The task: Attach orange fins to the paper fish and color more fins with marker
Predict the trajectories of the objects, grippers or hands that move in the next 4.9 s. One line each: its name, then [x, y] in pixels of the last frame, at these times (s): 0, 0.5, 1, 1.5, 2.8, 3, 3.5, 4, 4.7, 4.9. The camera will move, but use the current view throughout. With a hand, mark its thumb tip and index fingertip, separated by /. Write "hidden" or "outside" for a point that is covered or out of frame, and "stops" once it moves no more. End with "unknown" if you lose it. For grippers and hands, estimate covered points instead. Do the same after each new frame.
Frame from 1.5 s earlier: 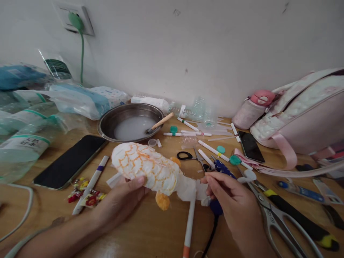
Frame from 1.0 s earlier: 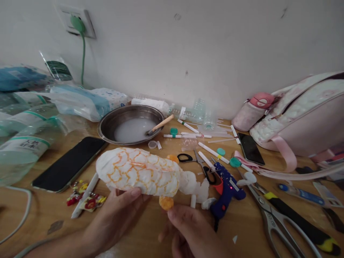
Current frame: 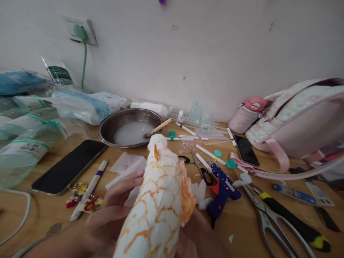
white paper fish with orange scales: [159, 199] [170, 199] [170, 202] [171, 201] [169, 203] stops
small white paper fin: [204, 204] [204, 204] [204, 204] [202, 203] [189, 215] [189, 215] [190, 214] [192, 223] [186, 217] [186, 215]
left hand: [135, 247]/[130, 218] [153, 198]/[150, 202] [159, 201]/[153, 197] [155, 202]/[152, 194] [157, 199]/[159, 193] [158, 199]/[158, 193] [153, 190]/[146, 194] [153, 192]/[152, 200] [154, 193]/[153, 206] [155, 194]/[152, 206]
right hand: [175, 221]/[164, 202] [175, 210]/[184, 197] [208, 196]/[200, 189] [213, 208]/[201, 199] [184, 214]/[189, 206] [184, 213]/[189, 208] [185, 214]/[190, 208] [194, 227]/[198, 222] [195, 213]/[188, 221] [198, 213]/[188, 217]

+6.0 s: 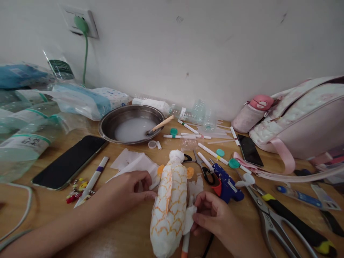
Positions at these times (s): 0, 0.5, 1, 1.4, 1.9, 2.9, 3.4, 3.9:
white paper fish with orange scales: [170, 203] [166, 202] [169, 202] [168, 202] [169, 201] [165, 198] [159, 191] [158, 186]
small white paper fin: [189, 219] [190, 218] [190, 217] [187, 217] [186, 217] [176, 226] [184, 198] [181, 199]
left hand: [156, 194]/[148, 194] [151, 185]/[155, 181] [155, 182]/[151, 188] [155, 188]/[154, 194] [161, 199]/[163, 192] [155, 203]/[170, 181] [147, 175]/[171, 185] [149, 172]/[168, 177]
right hand: [189, 218]/[198, 208] [192, 216]/[199, 207] [192, 216]/[198, 209] [187, 215]/[192, 207] [182, 217]/[185, 209] [177, 220]/[177, 216] [198, 198]/[188, 197] [232, 148]/[229, 157]

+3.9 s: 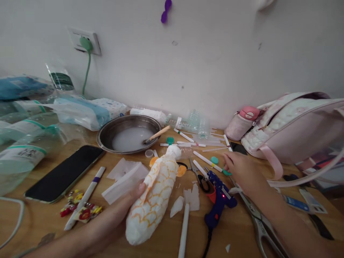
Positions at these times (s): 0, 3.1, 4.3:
white paper fish with orange scales: [154, 194] [141, 189] [143, 187]
white marker with yellow band: [207, 161] hidden [220, 173]
small white marker cap: hidden [121, 168] [116, 178]
left hand: [147, 181]/[164, 186] [130, 169]/[128, 180] [131, 178]/[124, 181]

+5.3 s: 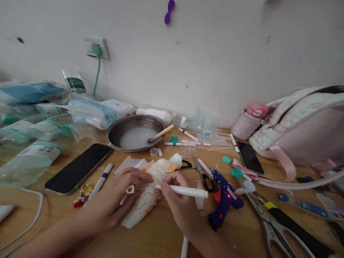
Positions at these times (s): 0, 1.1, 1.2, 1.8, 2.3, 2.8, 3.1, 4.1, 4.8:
small white paper fin: [183, 201] [183, 201] [183, 201] [183, 201] [183, 201] [183, 201] [181, 204] [184, 219] [182, 224]
white marker with yellow band: [182, 191] [172, 225] [175, 234] [179, 240] [192, 187] [190, 174] [190, 178] stops
white marker with orange band: [185, 247] [185, 247] [185, 247] [185, 247] [185, 247] [185, 247] [188, 233] [219, 217] [213, 222]
left hand: [136, 191]/[144, 193] [142, 218]/[146, 228] [143, 227]/[143, 236] unknown
right hand: [161, 183]/[166, 188] [135, 240]/[142, 231] [142, 238]/[139, 235] [152, 234]/[152, 250] [183, 174]/[182, 185] [188, 179]/[188, 167] [187, 217]/[189, 229] [190, 209]/[193, 215] [187, 218]/[189, 218]

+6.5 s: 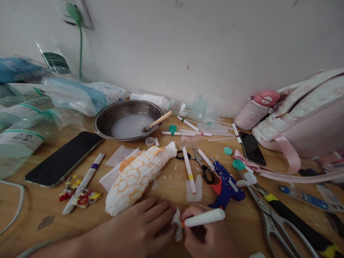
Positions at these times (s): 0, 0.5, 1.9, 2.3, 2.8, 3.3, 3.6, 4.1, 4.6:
white marker with orange band: [203, 219] [205, 218] [204, 214] [202, 214] [202, 212] [200, 212] [200, 212] [199, 208] [199, 206]
left hand: [169, 241]/[173, 228] [169, 243]/[173, 227] [168, 242]/[173, 228] [170, 250]/[169, 235] [170, 248]/[169, 234] [170, 250]/[168, 236] [170, 254]/[166, 239] [168, 250]/[170, 239] [167, 248]/[170, 238]
right hand: [187, 228]/[180, 227] [188, 223]/[180, 223] [186, 213]/[178, 212] [186, 213]/[178, 213] [185, 211]/[176, 209] stops

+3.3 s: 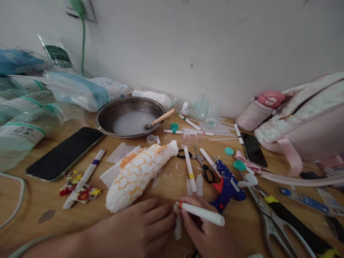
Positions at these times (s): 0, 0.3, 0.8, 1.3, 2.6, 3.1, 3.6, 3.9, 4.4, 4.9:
right hand: [186, 211]/[177, 207] [184, 210]/[176, 208] [183, 208]/[175, 206] [184, 210]/[175, 207] [185, 208]/[177, 209] [186, 213]/[179, 212] stops

